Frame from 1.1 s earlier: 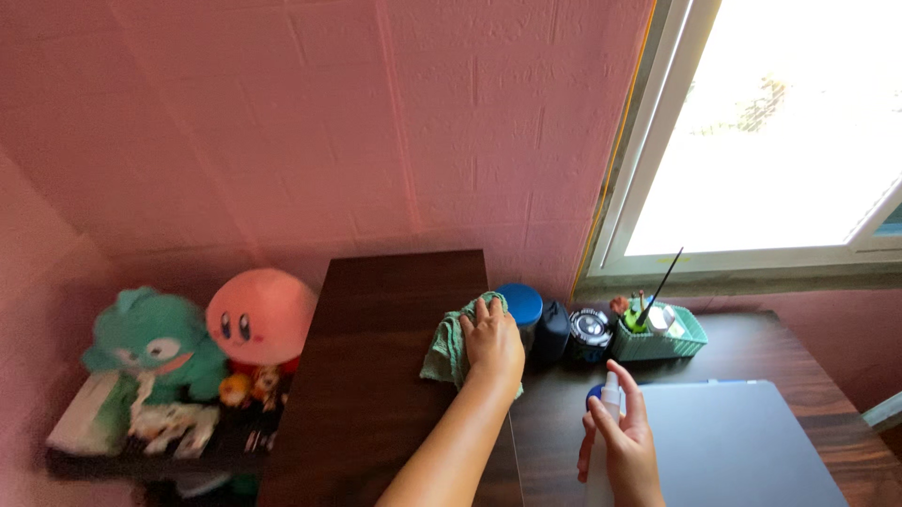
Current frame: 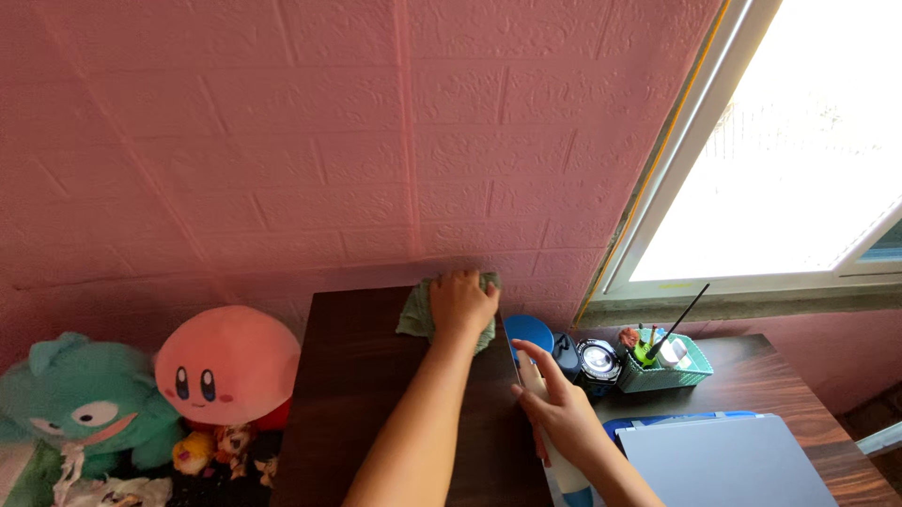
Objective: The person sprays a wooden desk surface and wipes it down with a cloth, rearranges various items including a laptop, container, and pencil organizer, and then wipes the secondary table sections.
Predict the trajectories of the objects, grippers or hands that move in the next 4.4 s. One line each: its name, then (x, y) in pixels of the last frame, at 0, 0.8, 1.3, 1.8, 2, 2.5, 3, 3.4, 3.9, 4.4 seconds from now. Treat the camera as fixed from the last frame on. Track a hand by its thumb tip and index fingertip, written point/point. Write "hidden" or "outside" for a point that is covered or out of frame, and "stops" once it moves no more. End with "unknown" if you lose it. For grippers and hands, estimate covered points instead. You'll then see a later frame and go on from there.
green cleaning cloth: (440, 310) (350, 330) (329, 425) outside outside outside outside outside outside (290, 497)
white spray bottle with blue base: (555, 439) (569, 457) (573, 449) (583, 463) (595, 489) outside outside outside outside outside
left hand: (491, 284)/(474, 278) (364, 300)/(340, 282) (332, 366)/(308, 366) outside outside outside outside outside outside/(467, 500) (353, 415)/(332, 385)
right hand: (514, 391)/(514, 345) (526, 388)/(532, 344) (536, 392)/(545, 344) (541, 405)/(546, 356) (548, 436)/(552, 380) (558, 504)/(558, 432) outside/(564, 455) outside outside/(615, 482) outside/(596, 464)

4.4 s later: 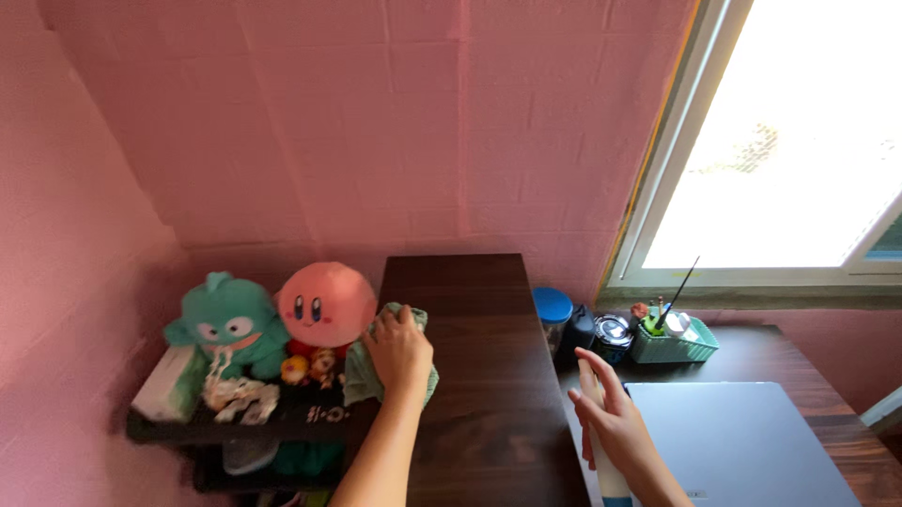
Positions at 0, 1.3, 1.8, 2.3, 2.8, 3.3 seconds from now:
green cleaning cloth: (381, 358) (597, 454) (610, 477) (587, 465) stops
white spray bottle with blue base: (603, 444) (679, 490) (659, 498) (603, 483) (609, 460) (609, 460)
left hand: (416, 327)/(402, 308) (645, 422)/(623, 377) (617, 469)/(573, 416) (596, 490)/(570, 432) (596, 503)/(574, 445) outside/(638, 475)
right hand: (568, 390)/(579, 351) (666, 422)/(675, 388) (651, 473)/(654, 439) (610, 465)/(613, 430) (625, 497)/(610, 456) outside

